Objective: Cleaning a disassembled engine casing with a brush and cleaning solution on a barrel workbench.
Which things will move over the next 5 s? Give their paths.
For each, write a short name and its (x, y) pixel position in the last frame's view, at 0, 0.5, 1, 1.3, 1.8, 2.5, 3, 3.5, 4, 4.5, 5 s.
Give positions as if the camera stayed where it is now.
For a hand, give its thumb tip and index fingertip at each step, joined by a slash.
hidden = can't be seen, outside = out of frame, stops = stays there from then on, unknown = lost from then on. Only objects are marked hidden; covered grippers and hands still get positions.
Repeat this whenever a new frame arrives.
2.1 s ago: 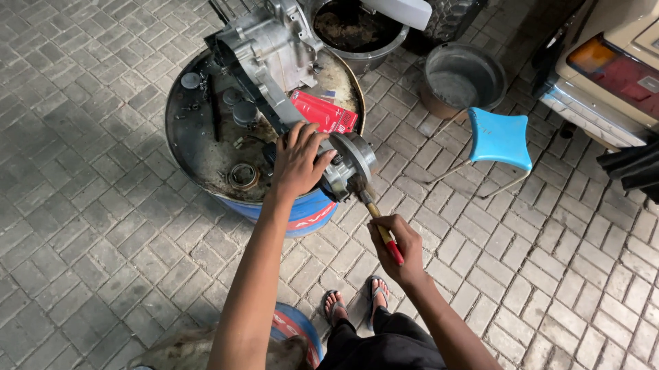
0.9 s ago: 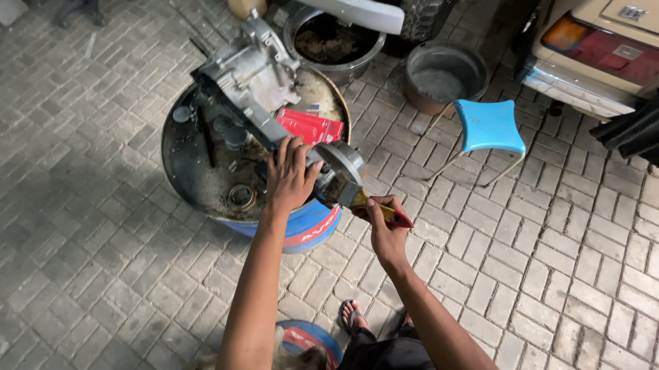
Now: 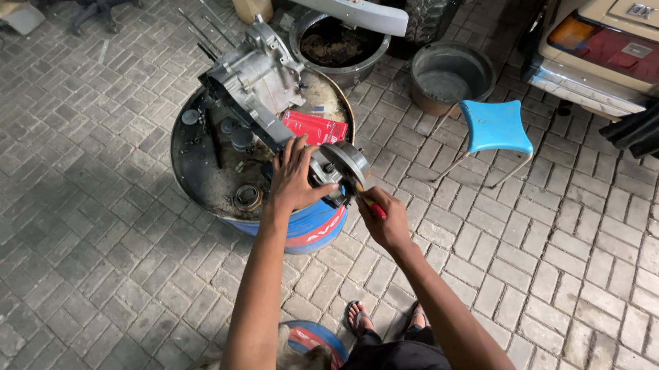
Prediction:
paintbrush with yellow and red handle: (364, 195) (345, 159) (350, 169) (349, 196) (344, 179) (371, 200) (375, 205) (364, 204) (349, 177) (380, 213) (367, 211)
left hand: (336, 190)/(317, 151) (338, 203)/(311, 136) (335, 204)/(310, 138) (328, 190)/(306, 136) (278, 146)/(285, 140) (277, 156)/(272, 155) stops
right hand: (356, 202)/(359, 196) (340, 170)/(349, 165) (338, 177)/(342, 170) (344, 201)/(354, 198) (340, 192)/(343, 188) (364, 202)/(366, 198) (366, 201)/(371, 198) (361, 199)/(360, 201) (342, 181)/(346, 178) (374, 210)/(376, 209) (358, 216)/(361, 214)

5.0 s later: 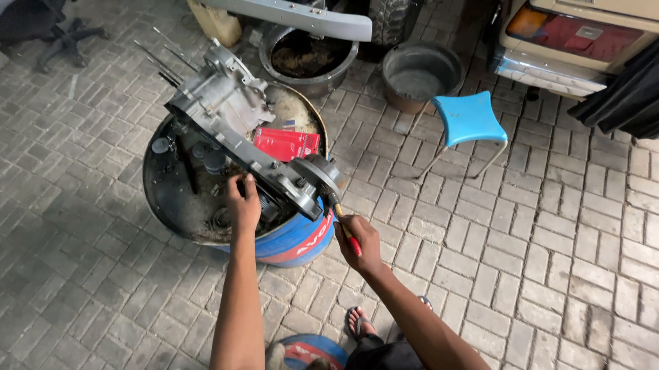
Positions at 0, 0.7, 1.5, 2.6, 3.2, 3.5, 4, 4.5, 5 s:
paintbrush with yellow and red handle: (342, 220) (338, 243) (343, 228) (368, 217) (384, 186) (373, 170) (397, 178) (375, 136) (351, 122)
left hand: (247, 171)/(242, 173) (248, 172)/(242, 173) (249, 173)/(243, 174) (249, 172)/(242, 173) (252, 173)/(242, 173) (267, 175)/(255, 174) (297, 180)/(280, 182) (298, 178)/(281, 175) (298, 176)/(279, 172)
right hand: (334, 227)/(337, 224) (338, 255)/(341, 251) (341, 238)/(343, 236) (367, 211)/(366, 219) (380, 173)/(379, 177) (371, 170)/(370, 169) (390, 179)/(384, 176) (378, 147)/(365, 143) (355, 128)/(351, 127)

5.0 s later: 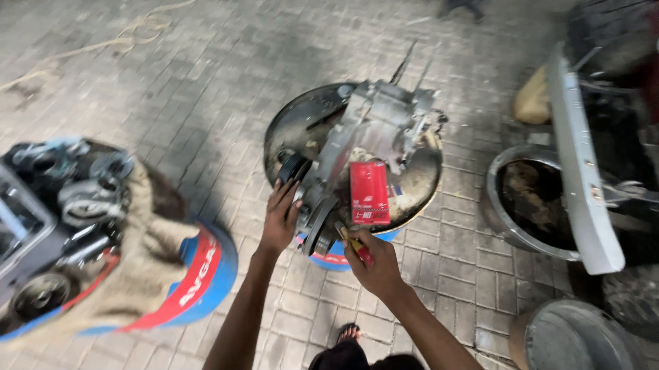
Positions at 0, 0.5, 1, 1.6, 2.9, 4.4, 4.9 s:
paintbrush with yellow and red handle: (353, 245) (379, 211) (373, 223) (377, 239) (382, 219) (383, 202) (394, 206)
left hand: (297, 206)/(298, 188) (311, 288)/(289, 279) outside (347, 285)/(309, 279) (353, 231)/(319, 253) (348, 232)/(312, 249) (343, 235)/(309, 251)
right hand: (346, 251)/(348, 246) (373, 211)/(365, 207) (369, 232)/(363, 229) (373, 243)/(364, 239) (381, 223)/(372, 222) (385, 204)/(377, 203) (389, 205)/(382, 203)

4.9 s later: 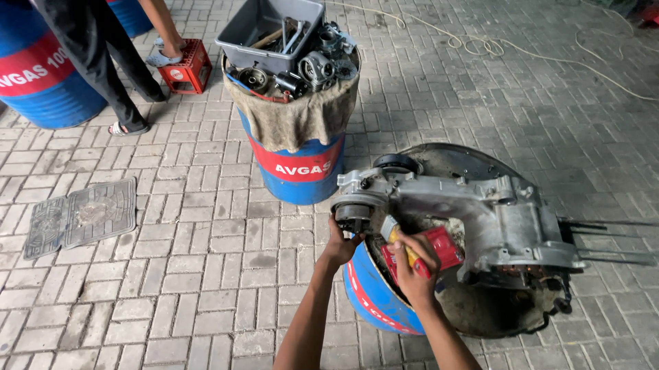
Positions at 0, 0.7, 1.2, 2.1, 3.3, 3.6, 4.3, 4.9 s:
paintbrush with yellow and red handle: (403, 246) (401, 242) (400, 236) (383, 269) (371, 264) (369, 265) (375, 266) (375, 268)
left hand: (362, 229)/(336, 208) (362, 229)/(337, 203) (361, 230)/(338, 202) (361, 223)/(340, 198) (351, 227)/(335, 197) (349, 228)/(332, 204) (359, 237)/(332, 207) (360, 238)/(333, 208)
right hand: (400, 239)/(398, 232) (395, 240)/(392, 231) (397, 241)/(390, 234) (379, 264)/(370, 259) (363, 263)/(360, 257) (364, 264)/(360, 258) (366, 264)/(365, 259) (368, 264)/(368, 261)

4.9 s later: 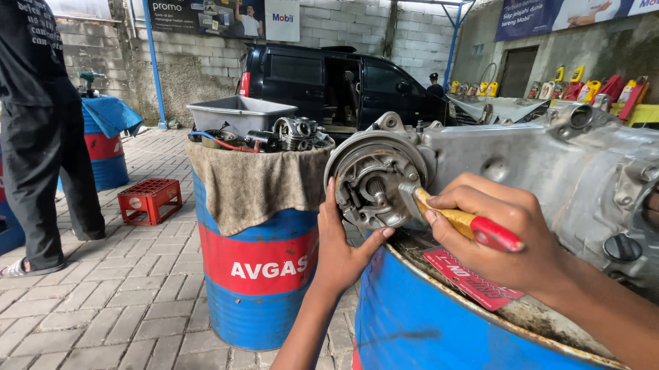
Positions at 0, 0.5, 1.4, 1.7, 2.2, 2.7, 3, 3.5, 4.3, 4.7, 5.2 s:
paintbrush with yellow and red handle: (451, 218) (439, 222) (442, 229) (442, 227) (444, 223) (458, 201) (459, 197) (449, 217) (443, 225) (422, 225) (433, 220)
left hand: (388, 230)/(331, 178) (387, 230)/(330, 178) (386, 232)/(330, 179) (386, 234)/(331, 180) (342, 186)/(326, 162) (335, 155)/(340, 154) (338, 157)/(340, 156) (341, 153)/(343, 153) stops
right hand: (431, 214)/(428, 210) (425, 226)/(425, 222) (425, 225)/(427, 228) (425, 226)/(426, 228) (426, 223)/(429, 223) (429, 204)/(432, 199) (434, 198)/(438, 192) (427, 214)/(431, 215) (421, 220)/(422, 210) (413, 220)/(409, 210) (417, 218)/(415, 200)

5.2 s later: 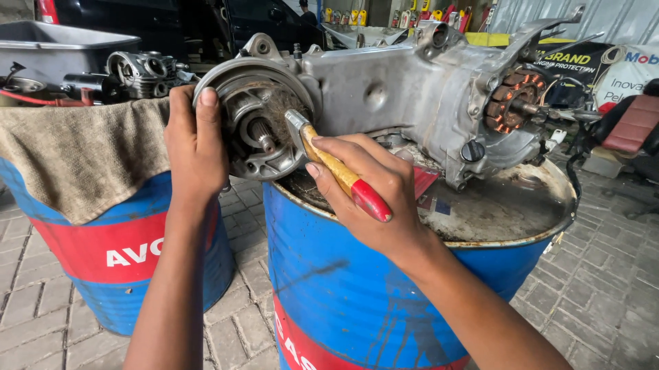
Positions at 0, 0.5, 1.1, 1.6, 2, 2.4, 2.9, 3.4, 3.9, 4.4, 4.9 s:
paintbrush with yellow and red handle: (332, 162) (324, 173) (325, 176) (322, 182) (323, 186) (330, 153) (336, 162) (329, 167) (340, 149) (343, 153) (328, 170)
left hand: (204, 92)/(206, 95) (201, 89)/(206, 93) (201, 95)/(207, 107) (203, 95)/(208, 107) (203, 96)/(208, 105) (204, 95)/(208, 109) stops
right hand: (314, 163)/(309, 144) (309, 171)/(310, 163) (307, 171)/(305, 154) (300, 180)/(306, 164) (301, 181)/(307, 172) (306, 166)/(308, 151) (308, 161)/(300, 151) (303, 165)/(297, 152) (311, 144)/(306, 138) (312, 153)/(308, 147) (303, 167)/(300, 164)

